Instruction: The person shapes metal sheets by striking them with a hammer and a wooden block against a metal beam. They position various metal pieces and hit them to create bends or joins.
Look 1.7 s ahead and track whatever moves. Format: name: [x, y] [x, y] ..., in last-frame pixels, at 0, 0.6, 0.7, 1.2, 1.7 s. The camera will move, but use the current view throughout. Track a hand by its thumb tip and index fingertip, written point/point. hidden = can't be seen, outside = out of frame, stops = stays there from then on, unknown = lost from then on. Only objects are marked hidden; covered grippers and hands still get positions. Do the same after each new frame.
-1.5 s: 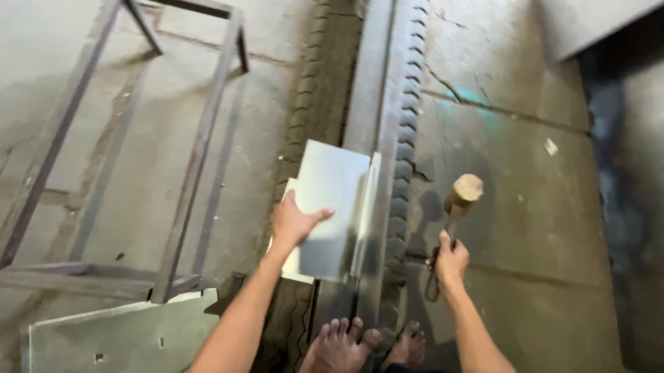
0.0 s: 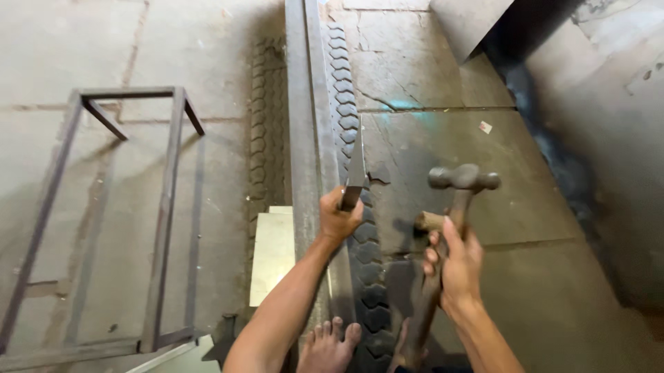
ball-peen hammer: [453, 223] [428, 217] [373, 218] [413, 207] [397, 224]
left hand: [361, 200]/[353, 205] [366, 206]/[352, 207] [365, 207]/[355, 207] [367, 214]/[358, 211] [366, 215]/[357, 212]
right hand: [448, 231]/[446, 231] [403, 266]/[424, 214] [391, 260]/[406, 211] [412, 257]/[426, 202] [415, 275]/[421, 224]

